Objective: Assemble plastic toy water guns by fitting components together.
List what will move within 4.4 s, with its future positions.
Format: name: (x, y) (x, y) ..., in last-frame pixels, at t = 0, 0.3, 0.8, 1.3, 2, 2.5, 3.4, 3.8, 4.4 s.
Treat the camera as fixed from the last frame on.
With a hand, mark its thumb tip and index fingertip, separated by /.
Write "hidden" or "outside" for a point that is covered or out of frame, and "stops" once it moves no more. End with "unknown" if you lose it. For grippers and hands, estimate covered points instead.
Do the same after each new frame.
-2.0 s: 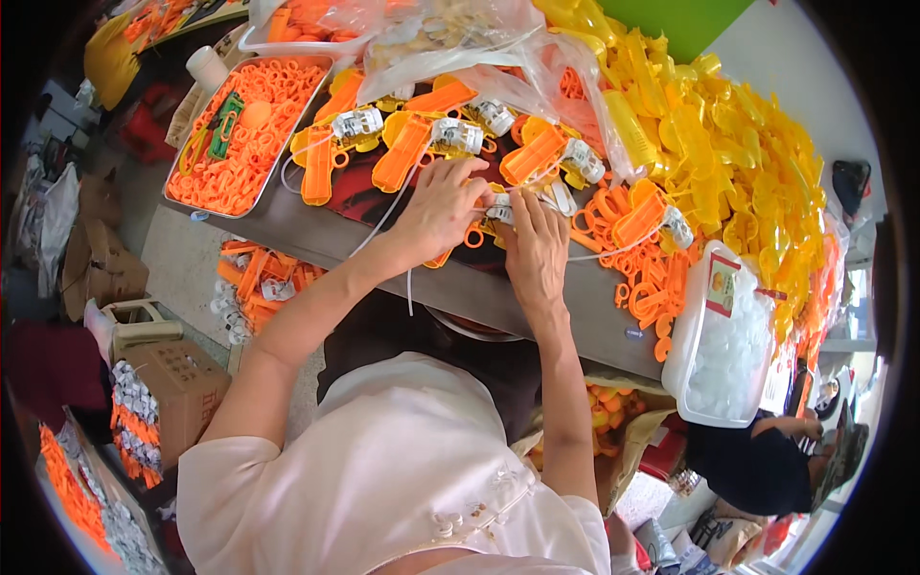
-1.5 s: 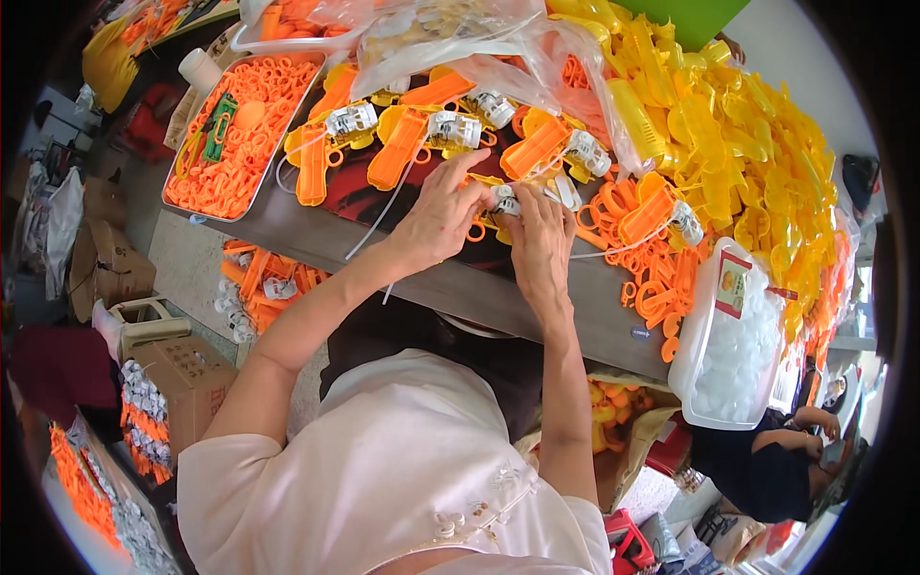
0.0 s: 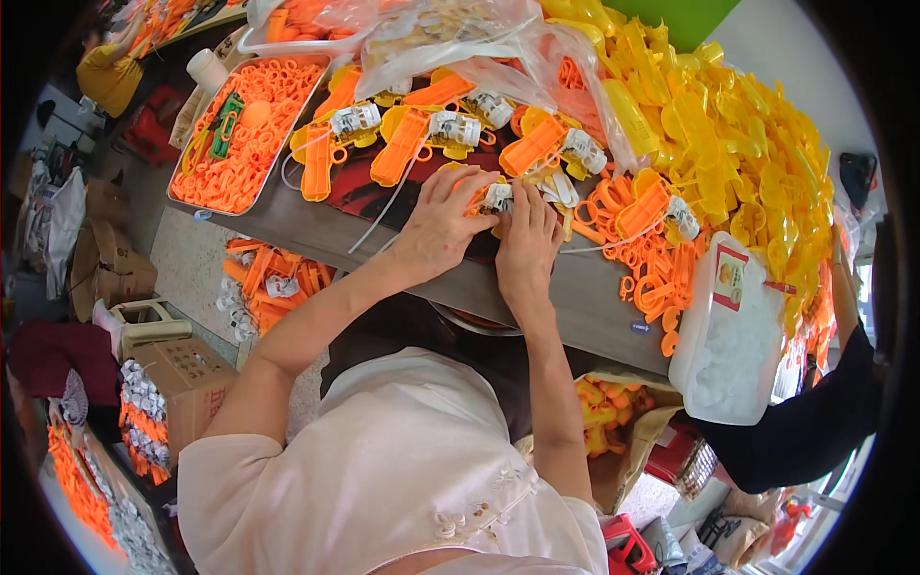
yellow and orange toy gun assembly: (486, 201) (489, 203) (494, 204) (485, 231) (625, 249) (622, 264) stops
yellow gun shell half: hidden hidden hidden hidden hidden hidden (666, 41) (495, 180) (465, 192)
left hand: (472, 228)/(492, 220) (475, 212)/(499, 203) (472, 214)/(497, 186) (463, 269)/(494, 229) (616, 287)/(633, 248) (527, 242)/(557, 205) (539, 231)/(564, 192) (472, 173)/(471, 139) (299, 268)/(296, 259)
right hand: (504, 221)/(519, 185) (508, 229)/(516, 189) (508, 231)/(519, 190) (524, 262)/(551, 224) (647, 224)/(654, 218) (672, 139)/(674, 136) (677, 33)/(671, 33) (563, 199)/(528, 204) (474, 231)/(485, 184)

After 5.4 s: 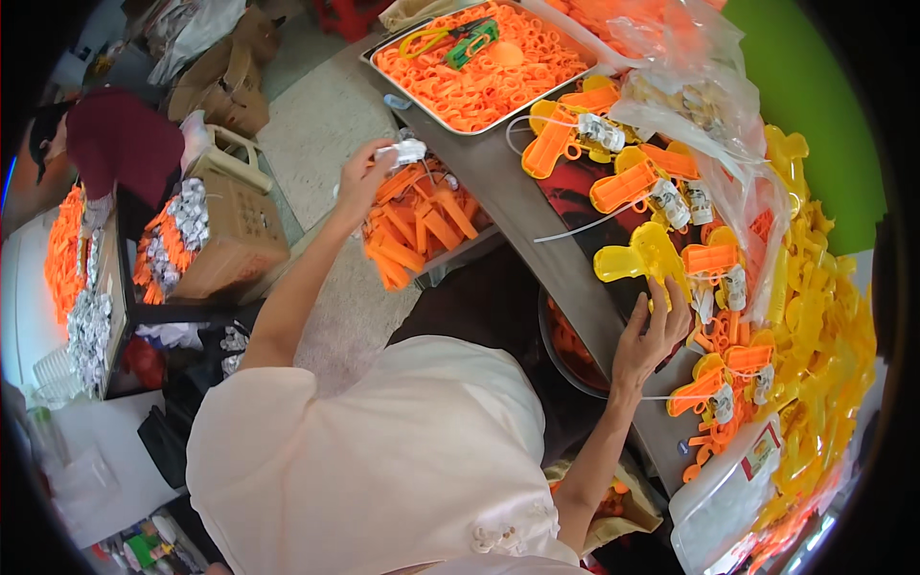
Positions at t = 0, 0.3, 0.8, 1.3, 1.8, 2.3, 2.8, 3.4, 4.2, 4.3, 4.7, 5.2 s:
yellow gun shell half: (647, 260) (653, 268) (653, 268) (653, 268) (653, 268) (653, 268) (653, 268) (638, 266) (658, 276) (658, 277) (636, 274) (655, 270)
white pump mechanism with orange grip and tube: (404, 161) (429, 159) (573, 336) (606, 344) (628, 373) (603, 354) (659, 439) (658, 349) (651, 349) (651, 349) (646, 347) (649, 334)
left hand: (392, 155)/(394, 149) (399, 145)/(416, 139) (530, 333)/(574, 352) (568, 352)/(600, 369) (574, 370)/(600, 376) (575, 357)/(596, 366) (654, 265)/(676, 253) (637, 261)/(654, 234) (648, 266)/(666, 257) (649, 268)/(667, 258) (627, 268)/(650, 258) (640, 281)/(637, 273)
right hand: (644, 299)/(656, 281) (638, 301)/(644, 282) (614, 294)/(580, 280) (640, 324)/(626, 295) (648, 392)/(629, 338) (631, 353)/(630, 325) (718, 443)/(714, 419) (648, 297)/(650, 295) (651, 303)/(656, 312) (651, 302)/(655, 311) (641, 296)/(645, 302) (676, 381)/(706, 361)

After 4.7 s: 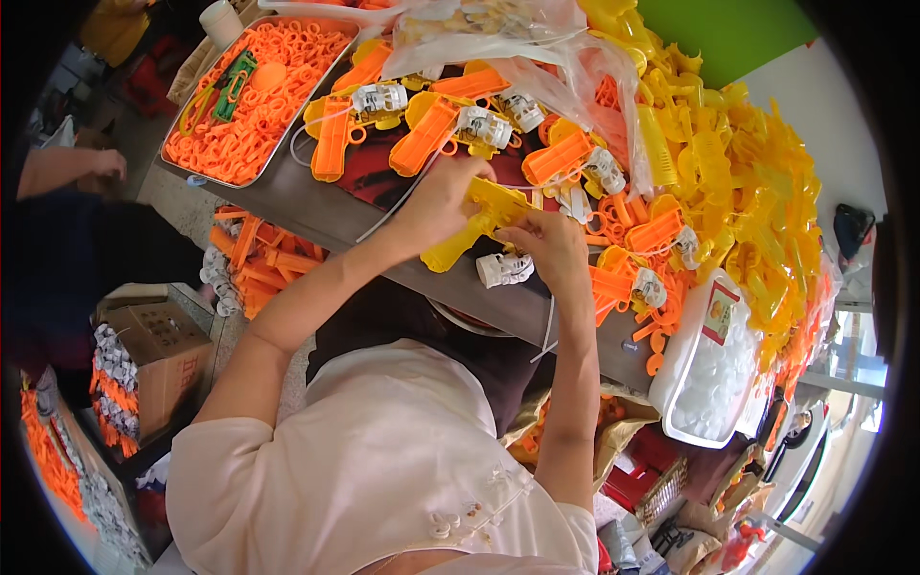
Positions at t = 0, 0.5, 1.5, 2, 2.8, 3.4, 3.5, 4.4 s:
yellow gun shell half: (484, 214) (500, 202) (489, 197) (491, 193) (496, 192) (488, 185) (486, 186) (493, 191)
white pump mechanism with orange grip and tube: (535, 276) (530, 264) (539, 256) (493, 240) (488, 222) (492, 212) stops
left hand: (476, 212)/(494, 190) (494, 218)/(486, 212) (508, 270)/(528, 264) (472, 213)/(471, 178) (457, 233)/(466, 206) (467, 225)/(475, 197) stops
right hand: (505, 231)/(514, 234) (587, 292)/(609, 260) (590, 282)/(606, 267) (473, 289)/(458, 262) (515, 236)/(540, 242) (516, 203)/(515, 190) stops

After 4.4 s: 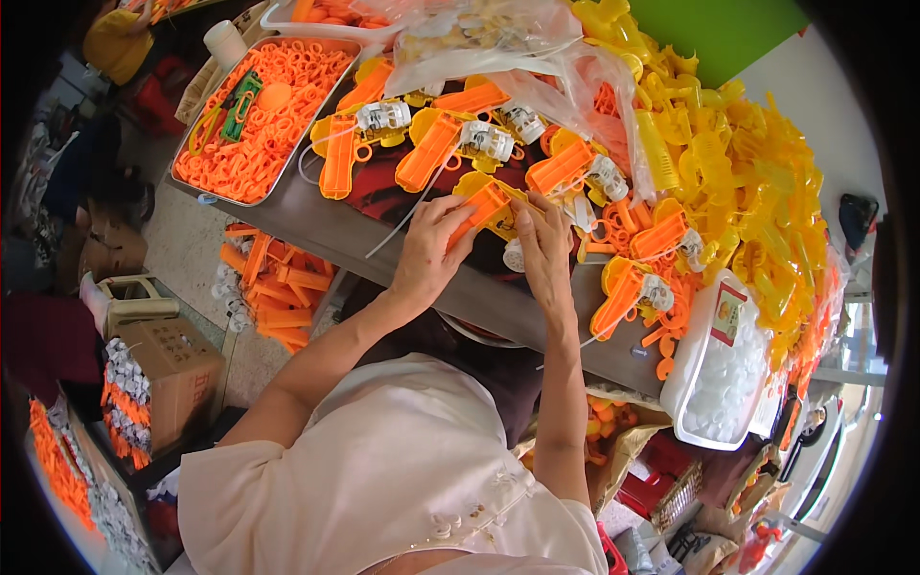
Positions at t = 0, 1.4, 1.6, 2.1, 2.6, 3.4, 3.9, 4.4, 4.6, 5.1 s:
yellow gun shell half: (494, 203) (505, 226) (483, 211) (506, 233) (507, 230) (500, 230) (503, 228) (516, 229) stops
white pump mechanism with orange grip and tube: (492, 221) (511, 223) (526, 233) (491, 203) (500, 204) (503, 205) (506, 206) (493, 210) (499, 215) (504, 218)
left hand: (471, 233)/(474, 207) (502, 232)/(513, 211) (526, 240)/(560, 218) (504, 218)/(511, 174) (509, 218)/(521, 181) (512, 219)/(523, 183) (509, 221)/(525, 187) (502, 211)/(524, 175) (500, 210)/(534, 186) (510, 213)/(539, 197)
right hand: (520, 214)/(514, 202) (572, 205)/(533, 234) (580, 205)/(538, 232) (531, 265)/(544, 257) (490, 278)/(494, 276) (511, 234)/(520, 226) (488, 250)/(503, 231) (512, 255)/(557, 200) (513, 252)/(557, 198) (519, 247)/(564, 197)

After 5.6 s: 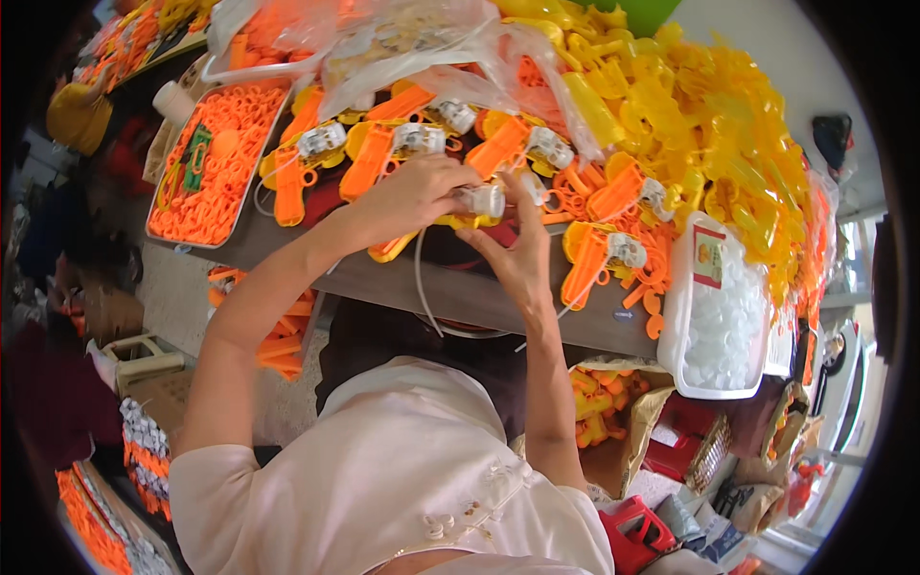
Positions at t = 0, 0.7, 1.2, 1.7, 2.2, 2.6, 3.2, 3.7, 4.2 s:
yellow gun shell half: (457, 218) (455, 226) (450, 220) (443, 215) (435, 209) (442, 222) (458, 220) (445, 220) (445, 217)
white pump mechanism with orange grip and tube: (460, 206) (457, 217) (447, 215) (443, 208) (443, 215) (448, 210) (462, 213) (452, 219) (454, 220)
orange ring trigger: hidden hidden hidden hidden hidden hidden (505, 242) (463, 249) (445, 246)
left hand: (465, 211)/(473, 189) (454, 212)/(457, 194) (431, 236)/(425, 212) (424, 234)/(436, 217) (432, 251)/(450, 229) (442, 229)/(460, 211) (456, 229)/(460, 208) (438, 220)/(431, 209) (446, 226)/(435, 208)
right hand: (464, 234)/(503, 177) (572, 193)/(573, 191) (570, 193)/(576, 186) (476, 231)/(486, 193) (461, 227)/(479, 193) (473, 225)/(482, 194) (507, 259)/(510, 245) (465, 268)/(469, 250) (446, 263)/(445, 243)

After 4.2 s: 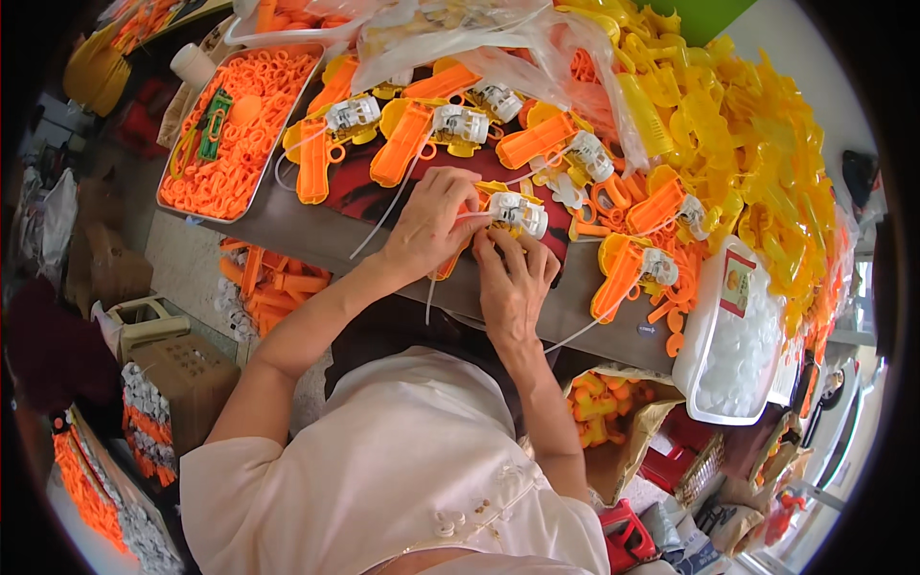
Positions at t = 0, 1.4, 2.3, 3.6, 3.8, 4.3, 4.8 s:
yellow gun shell half: (484, 208) (436, 176) stops
white pump mechanism with orange grip and tube: (493, 213) (449, 182) stops
orange ring trigger: (482, 239) (452, 205) stops
yellow gun shell half: hidden hidden (672, 49) (484, 228) (475, 226) (487, 223) (507, 248)
left hand: (485, 218)/(476, 198) (543, 242)/(555, 223) (544, 244)/(554, 230) (340, 274)/(336, 264) (263, 290)/(255, 281) (257, 215)/(244, 219) (269, 228)/(245, 219)
right hand: (480, 256)/(482, 237) (698, 161)/(701, 155) (657, 68)/(650, 58) (575, 198)/(557, 187) (578, 213)/(568, 206) (584, 241)/(574, 234) (592, 234)/(583, 230)

